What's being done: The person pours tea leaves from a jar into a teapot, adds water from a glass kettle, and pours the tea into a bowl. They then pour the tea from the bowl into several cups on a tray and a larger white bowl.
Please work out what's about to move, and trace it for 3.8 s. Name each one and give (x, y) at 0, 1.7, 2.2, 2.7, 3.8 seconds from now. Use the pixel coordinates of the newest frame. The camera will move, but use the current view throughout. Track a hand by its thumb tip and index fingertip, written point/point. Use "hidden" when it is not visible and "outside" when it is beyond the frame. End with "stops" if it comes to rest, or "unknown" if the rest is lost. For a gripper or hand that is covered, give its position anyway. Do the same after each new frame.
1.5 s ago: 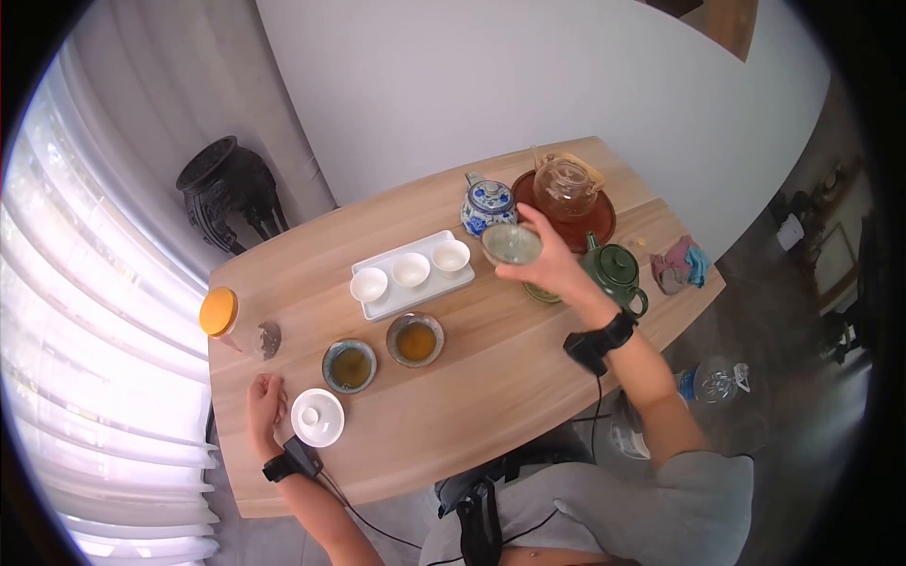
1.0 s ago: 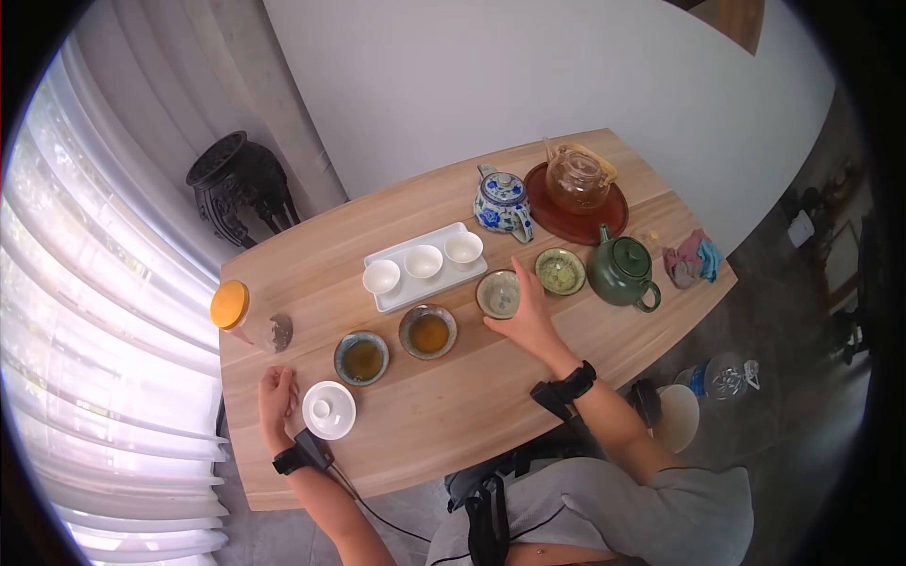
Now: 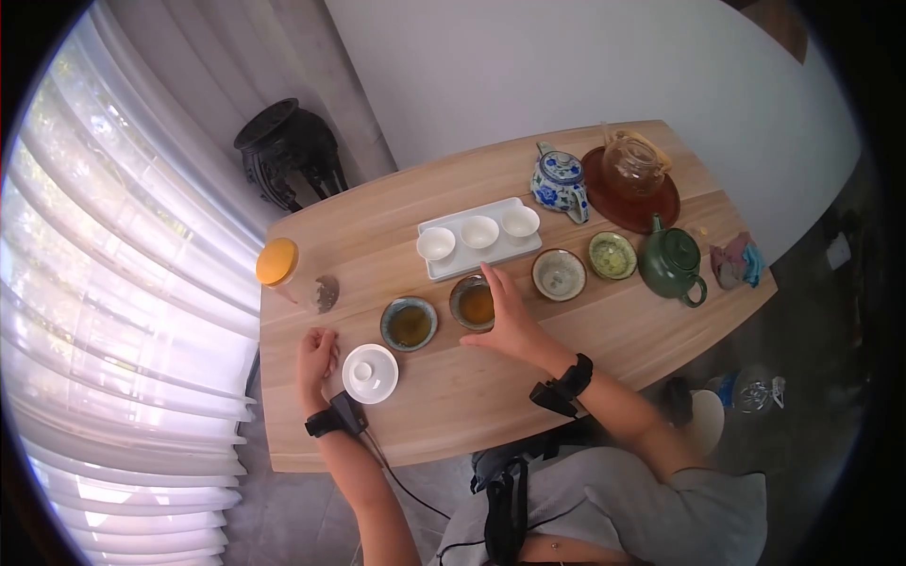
gray ceramic bowl: (476, 303) (656, 138) (653, 140) (650, 136) (646, 123)
right hand: (468, 340)/(486, 263) (648, 150)/(670, 110) (646, 152)/(664, 109) (645, 150)/(659, 106) (652, 145)/(644, 91)

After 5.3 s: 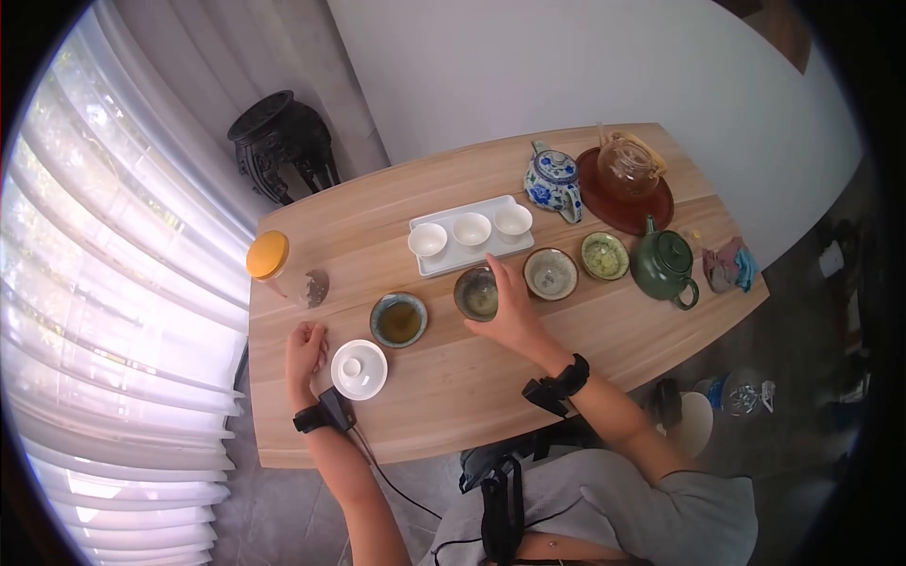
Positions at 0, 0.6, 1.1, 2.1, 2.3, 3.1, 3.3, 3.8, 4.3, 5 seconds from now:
blue-green ceramic bowl: (399, 320) (399, 320) (396, 319) (639, 156) (652, 145) (646, 142) (646, 139) (648, 130) (641, 121) (569, 154)
right hand: (471, 321)/(490, 255) (419, 357)/(407, 289) (393, 351)/(392, 280) (630, 177)/(653, 121) (644, 162)/(668, 114) (640, 159)/(657, 113) (642, 159)/(656, 110) (650, 152)/(659, 102) (654, 136)/(643, 97) (575, 182)/(575, 115)

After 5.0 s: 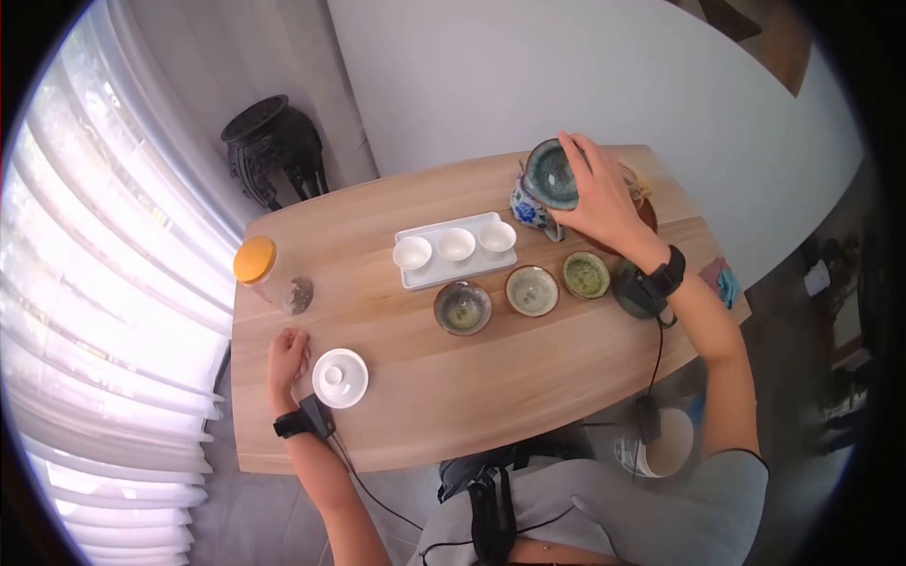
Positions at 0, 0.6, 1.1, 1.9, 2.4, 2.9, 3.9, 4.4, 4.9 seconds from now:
blue-green ceramic bowl: (555, 174) (386, 326) stops
glass kettle lid: hidden hidden (673, 261) (673, 261) (686, 249) (621, 163) (620, 174) stops
right hand: (560, 202)/(563, 137) (381, 354)/(388, 287) (394, 360)/(391, 302) (686, 271)/(692, 257) (684, 240)/(691, 240) (624, 155)/(633, 158) (663, 172)/(663, 154) (664, 312)/(668, 305) (681, 293)/(696, 283)

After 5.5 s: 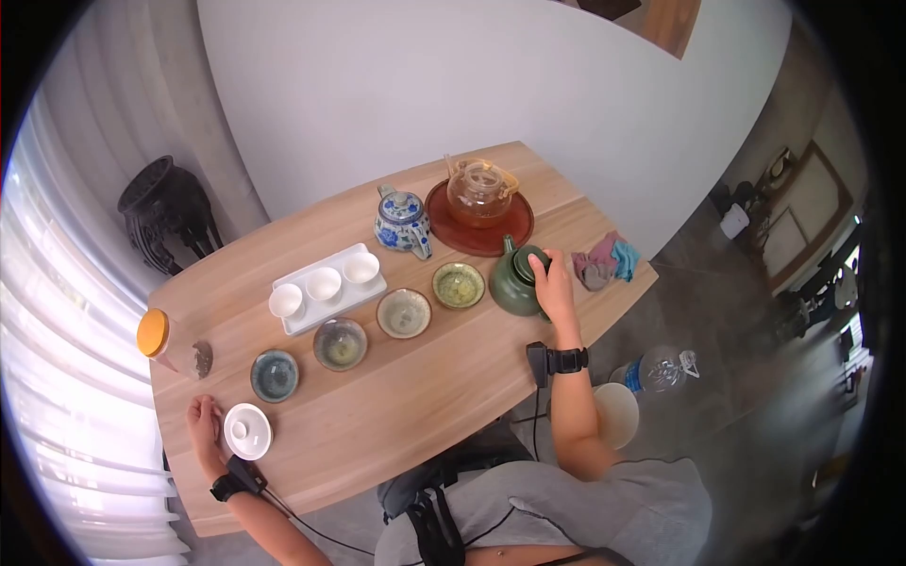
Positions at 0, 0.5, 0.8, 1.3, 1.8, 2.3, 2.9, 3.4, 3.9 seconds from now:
green teapot lid: (531, 263) (515, 303) (484, 333) stops
blue-and-white teapot lid: (401, 207) (401, 207) (401, 207) (401, 207) (398, 207) (406, 243) (400, 273) stops
left hand: (205, 395)/(210, 398) (206, 397)/(212, 399) (206, 396)/(211, 398) (206, 395)/(212, 398) (208, 394)/(213, 398) (208, 394)/(214, 398) (209, 395)/(215, 398) (206, 396)/(211, 399) (174, 369)/(132, 359)
right hand: (531, 257)/(544, 252) (509, 304)/(517, 288) (482, 336)/(494, 320) (420, 230)/(426, 203) (393, 201)/(405, 195) (394, 243)/(402, 247) (396, 271)/(405, 254) (402, 287)/(408, 275) (471, 358)/(469, 359)

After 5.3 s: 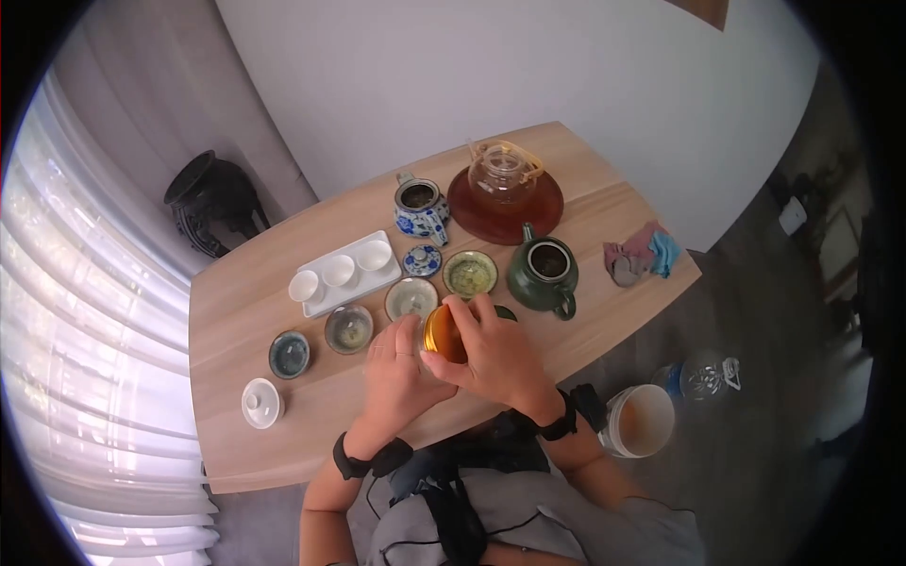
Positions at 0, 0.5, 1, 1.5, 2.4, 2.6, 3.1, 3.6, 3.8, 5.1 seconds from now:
clear tea jar: (416, 345) (396, 344) (355, 371) (355, 333) (487, 335) (476, 328) (460, 321) (426, 319) (363, 336) (356, 385)
gold jar lid: (444, 334) (418, 332) (439, 334) (411, 366) (401, 364) (401, 364) (401, 364) (401, 364) (401, 364) (374, 374)
left hand: (443, 375)/(417, 317) (438, 360)/(406, 316) (372, 428)/(359, 339) (379, 369)/(342, 299) (499, 370)/(505, 302) (488, 363)/(486, 296) (466, 354)/(442, 288) (441, 351)/(398, 288) (392, 368)/(333, 311) (387, 415)/(335, 358)
right hand: (428, 355)/(452, 298) (417, 356)/(438, 293) (437, 374)/(440, 305) (425, 380)/(430, 341) (489, 356)/(490, 350) (497, 346)/(499, 339) (547, 247)/(556, 254) (476, 197)/(483, 207) (413, 177)/(420, 184) (396, 413)/(385, 331)

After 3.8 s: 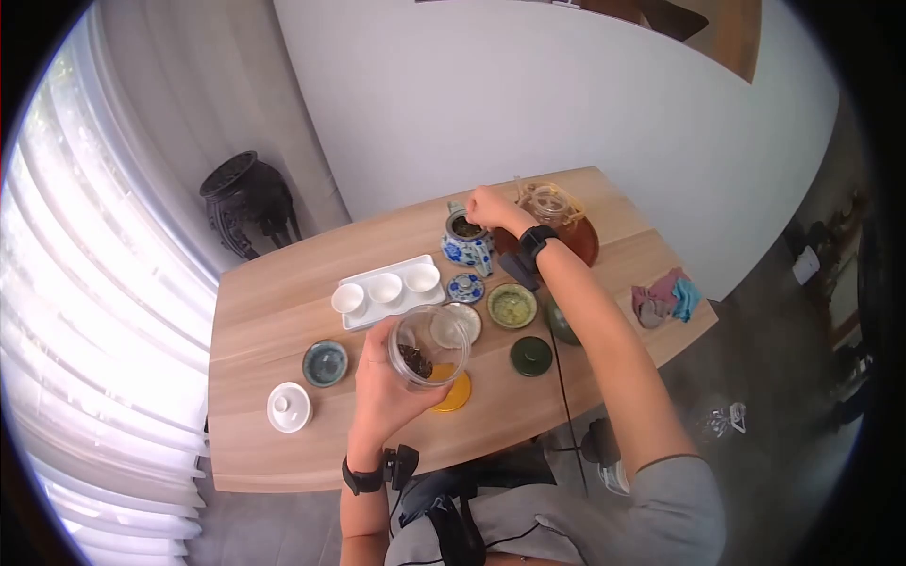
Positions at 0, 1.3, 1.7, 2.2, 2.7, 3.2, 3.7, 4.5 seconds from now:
glass kettle lid: (546, 202) (546, 202) (546, 202) (546, 202) (546, 202) (546, 202) (546, 202) (573, 185)
glass kettle with wooden handle: (546, 212) (546, 212) (546, 212) (546, 212) (546, 212) (546, 212) (546, 212) (568, 204)
clear tea jar: (426, 348) (406, 390) (414, 398) (417, 416) (225, 334) (245, 339) stops
gold jar lid: (449, 389) (445, 381) (441, 390) (444, 406) (204, 314) (221, 321) stops
left hand: (449, 381)/(401, 321) (433, 428)/(390, 367) (443, 433)/(414, 371) (438, 446)/(422, 382) (253, 338)/(207, 312) (246, 345)/(226, 331) (234, 403)/(204, 383) (236, 380)/(212, 336)
right hand: (469, 208)/(475, 215) (454, 423)/(456, 344) (455, 432)/(440, 362) (462, 449)/(437, 382) (488, 395)/(506, 314) (602, 352)/(607, 352) (577, 199)/(581, 209) (583, 164)/(586, 172)

